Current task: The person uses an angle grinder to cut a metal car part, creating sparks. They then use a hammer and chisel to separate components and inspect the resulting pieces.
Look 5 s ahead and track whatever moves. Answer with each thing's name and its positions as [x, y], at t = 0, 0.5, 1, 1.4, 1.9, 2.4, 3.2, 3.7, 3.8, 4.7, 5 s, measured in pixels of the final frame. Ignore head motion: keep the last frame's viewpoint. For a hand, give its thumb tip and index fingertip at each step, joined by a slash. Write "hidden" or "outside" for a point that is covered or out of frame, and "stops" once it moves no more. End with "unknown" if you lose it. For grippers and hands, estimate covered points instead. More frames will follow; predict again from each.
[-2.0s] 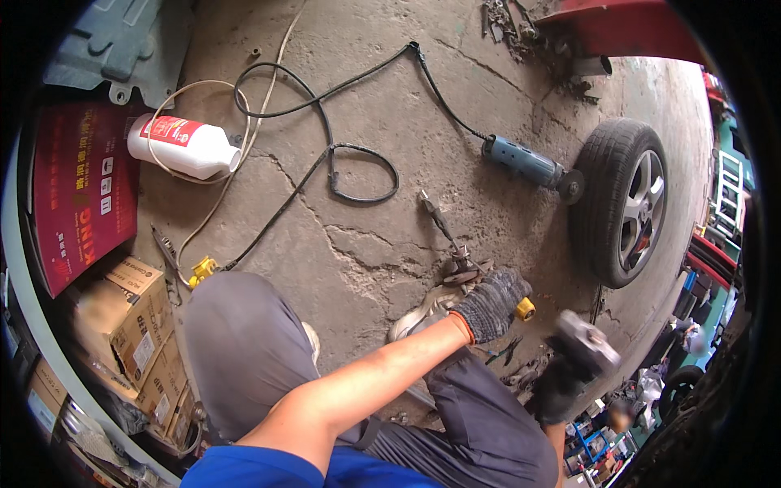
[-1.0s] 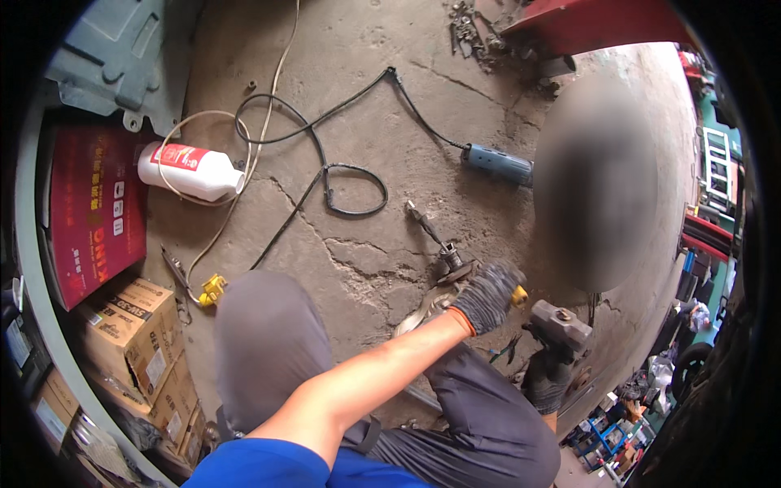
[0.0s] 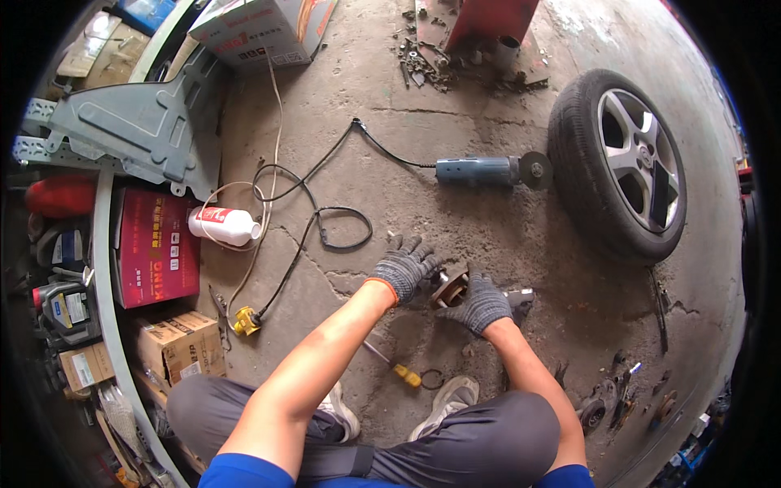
short-handled sledge hammer: [520, 304] [520, 304] [520, 304] [520, 304] [520, 304] [505, 333] [538, 308] [516, 353] [512, 355] [459, 405] [454, 411]
yellow-handled screwdriver: [402, 371] [402, 371] [402, 371] [402, 371] [371, 383] [357, 333] [421, 361] [414, 348] [414, 344] [418, 351] [417, 353]
rusty flanged wheel hub: [450, 289] [461, 292] [470, 329] [453, 324] [437, 303] stops
steel bearing race ring: [438, 278] [451, 292] [464, 332] [445, 333] [426, 310] [380, 312] stops
long steel rod: [432, 273] [434, 286] [442, 331] [427, 326] [409, 295] [415, 298] stops
left hand: [419, 275]/[436, 254] [431, 290]/[441, 272] [443, 347]/[437, 327] [424, 337]/[427, 321] [379, 398]/[373, 393] [390, 345]/[383, 320] [447, 360]/[449, 334] [443, 345]/[450, 320] [440, 345]/[447, 319] [435, 359]/[437, 331] [434, 355]/[436, 330]
right hand: [443, 309]/[475, 265] [443, 314]/[468, 267] [457, 342]/[465, 300] [441, 331]/[456, 300] [433, 301]/[451, 276] [492, 305]/[500, 285] [526, 324]/[529, 318] [508, 385]/[513, 362] [507, 388]/[513, 363] [479, 399]/[476, 382] [478, 403]/[472, 385]

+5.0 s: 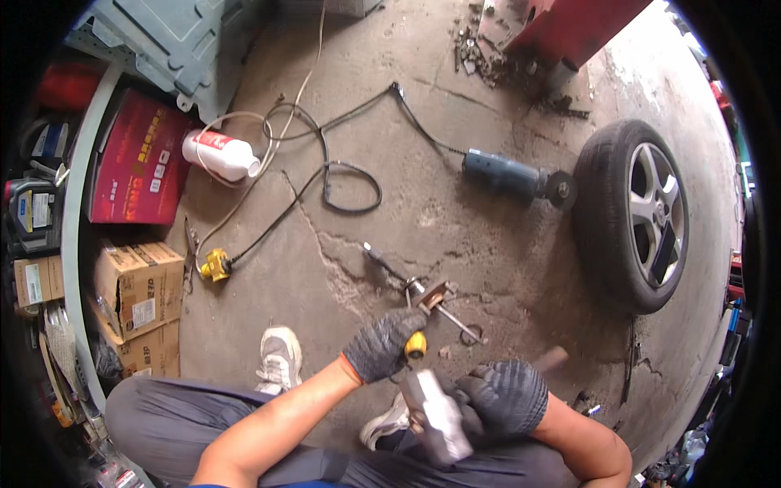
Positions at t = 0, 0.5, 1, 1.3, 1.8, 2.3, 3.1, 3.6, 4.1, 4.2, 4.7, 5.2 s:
short-handled sledge hammer: [439, 415] [498, 361] [496, 326] [508, 329] stops
yellow-handled screwdriver: [415, 343] [423, 341] [395, 332] stops
rusty flanged wheel hub: [431, 296] [431, 296] [431, 296] [428, 295] [445, 302] [463, 300] [486, 271] [462, 266] stops
steel bearing race ring: [414, 287] [414, 287] [414, 287] [404, 287] [390, 286] [378, 286] [445, 360] hidden outside [161, 487] [229, 445] [273, 413]
long steel rod: [406, 283] [406, 283] [406, 283] [400, 277] [396, 284] [422, 272] [312, 238] stops
left hand: [414, 348]/[424, 321] [419, 350]/[432, 323] [413, 335]/[417, 312] [390, 271]/[394, 260] [352, 267]/[353, 258] [385, 287]/[374, 283] [392, 327]/[394, 251] [506, 454]/[553, 349] [447, 438]/[481, 325] [448, 439]/[479, 320] [450, 430]/[487, 360] [422, 319]/[438, 304]
right hand: [461, 410]/[457, 389] [490, 382]/[495, 362] [497, 325]/[518, 295] [412, 317]/[445, 270] [420, 329]/[451, 274] [445, 326]/[461, 278] [484, 292]/[520, 250] [550, 420]/[538, 370] [479, 393]/[462, 341] [458, 402]/[460, 343] [372, 406]/[376, 365] [469, 391]/[421, 379]

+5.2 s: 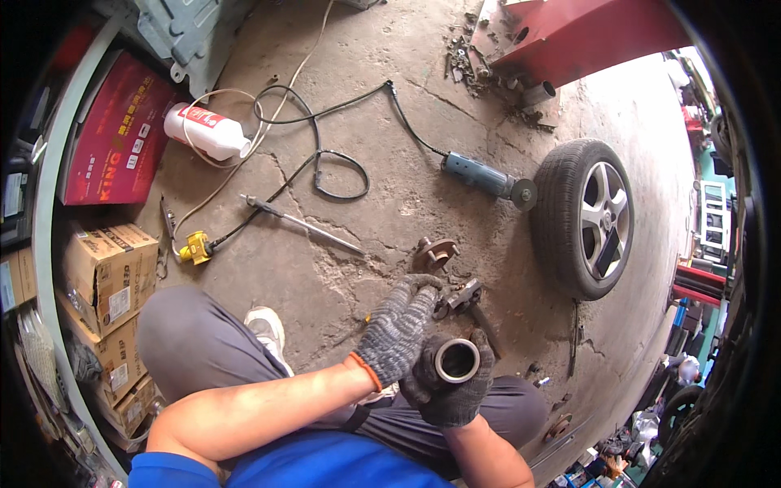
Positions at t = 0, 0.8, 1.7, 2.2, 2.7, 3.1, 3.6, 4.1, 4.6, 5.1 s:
steel bearing race ring: [456, 360] [464, 325] [466, 325] [454, 349] [465, 341] [466, 342] [466, 330] [465, 329] [459, 338] [442, 349]
left hand: [426, 299]/[435, 287] [428, 319]/[445, 294] [470, 335]/[462, 294] [443, 327]/[455, 295] [437, 300]/[439, 274] [433, 301]/[440, 278] [437, 311]/[441, 287] [439, 311]/[442, 291] [468, 362]/[472, 304] [460, 364]/[457, 328]
right hand: [466, 354]/[430, 347] [485, 301]/[452, 321] [463, 323]/[451, 305] [465, 330]/[430, 346] [481, 313]/[456, 349] [483, 312]/[457, 350] [481, 310]/[456, 330] [482, 309]/[456, 327] [455, 332]/[448, 306] [451, 344]/[442, 313]

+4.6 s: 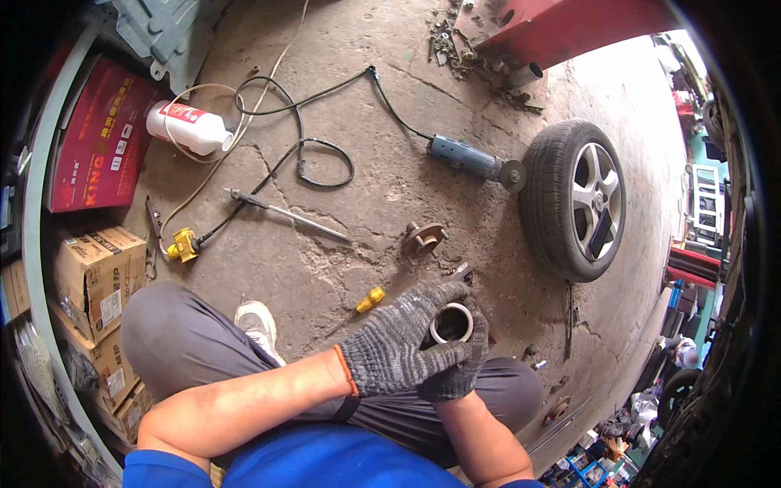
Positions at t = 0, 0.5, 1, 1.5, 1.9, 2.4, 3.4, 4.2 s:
steel bearing race ring: [451, 325] [435, 336] [434, 343] [441, 331] [444, 326] [452, 324] [439, 312] [442, 318]
left hand: [462, 349]/[464, 289] [454, 352]/[450, 314] [434, 327]/[442, 311] [422, 345]/[439, 305] [418, 342]/[438, 305] [422, 343]/[444, 307] [451, 347]/[450, 287] [454, 349]/[454, 294]
right hand: [448, 318]/[440, 291] [444, 331]/[434, 299] [450, 336]/[414, 304] [407, 335]/[411, 302] [415, 338]/[411, 302] [472, 296]/[432, 319] [488, 296]/[466, 307] [461, 314]/[460, 300]

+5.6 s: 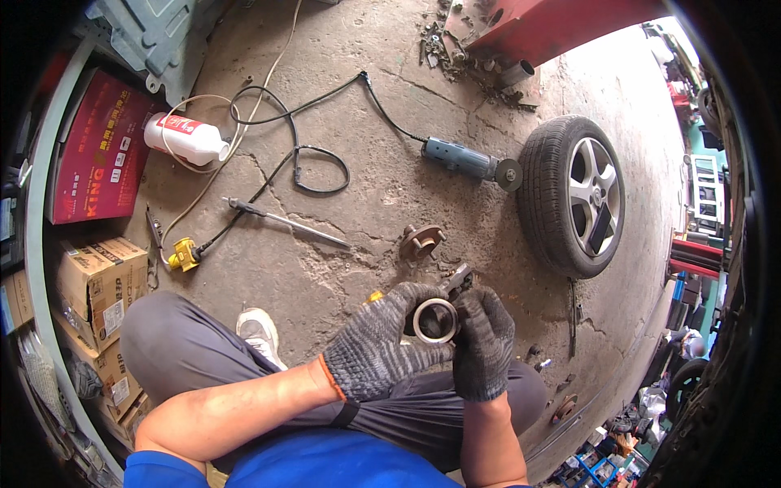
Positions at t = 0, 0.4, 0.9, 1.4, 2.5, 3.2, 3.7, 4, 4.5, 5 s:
steel bearing race ring: [436, 321] [434, 341] [435, 341] [440, 337] [437, 328] [440, 327] [436, 321] [397, 320] [378, 328] hidden
left hand: [449, 358]/[442, 296] [448, 371]/[449, 318] [447, 376]/[449, 317] [453, 376]/[450, 315] [453, 365]/[453, 302] [453, 364]/[457, 302] [450, 342]/[454, 289] [396, 293]/[407, 296] [378, 287]/[383, 269] [446, 409]/[472, 322]
right hand: [460, 304]/[457, 308] [442, 310]/[446, 320] [451, 297]/[443, 305] [476, 293]/[453, 293] [465, 301]/[450, 301] [456, 314]/[452, 299] [464, 303]/[455, 306] [434, 313]/[408, 310] [427, 302]/[370, 298] [357, 324]/[342, 306]

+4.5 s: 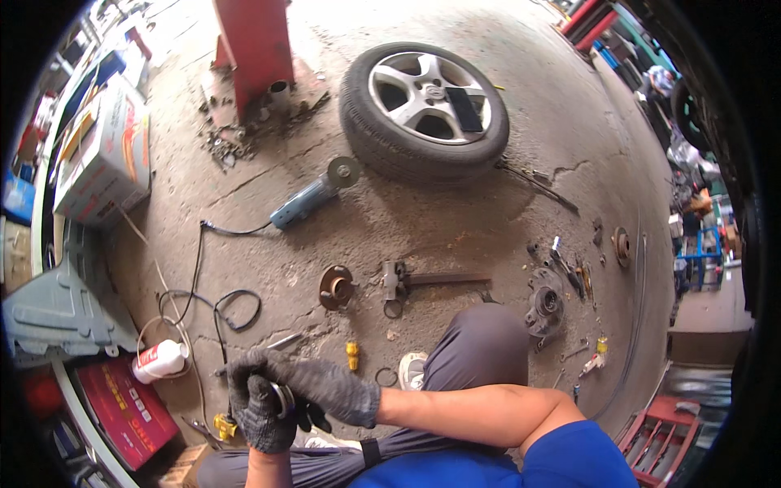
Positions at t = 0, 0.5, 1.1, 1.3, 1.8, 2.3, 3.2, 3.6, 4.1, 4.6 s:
steel bearing race ring: [282, 399] hidden hidden hidden hidden hidden hidden [329, 355] stops
left hand: [255, 379]/[261, 361] [340, 430]/[306, 359] [252, 424]/[254, 365] [301, 430]/[287, 383] [244, 425]/[248, 376] [244, 384]/[264, 363] [330, 434]/[320, 396] [345, 393]/[316, 342] [342, 389]/[301, 344] [342, 385]/[309, 342]
right hand: [280, 366]/[269, 384] [287, 400]/[274, 396] [275, 429]/[275, 420] [280, 432]/[275, 421] [287, 438]/[283, 427] [299, 441]/[288, 431] [303, 433]/[294, 425] [351, 340]/[321, 350] [346, 340]/[317, 356] [346, 340]/[326, 348]

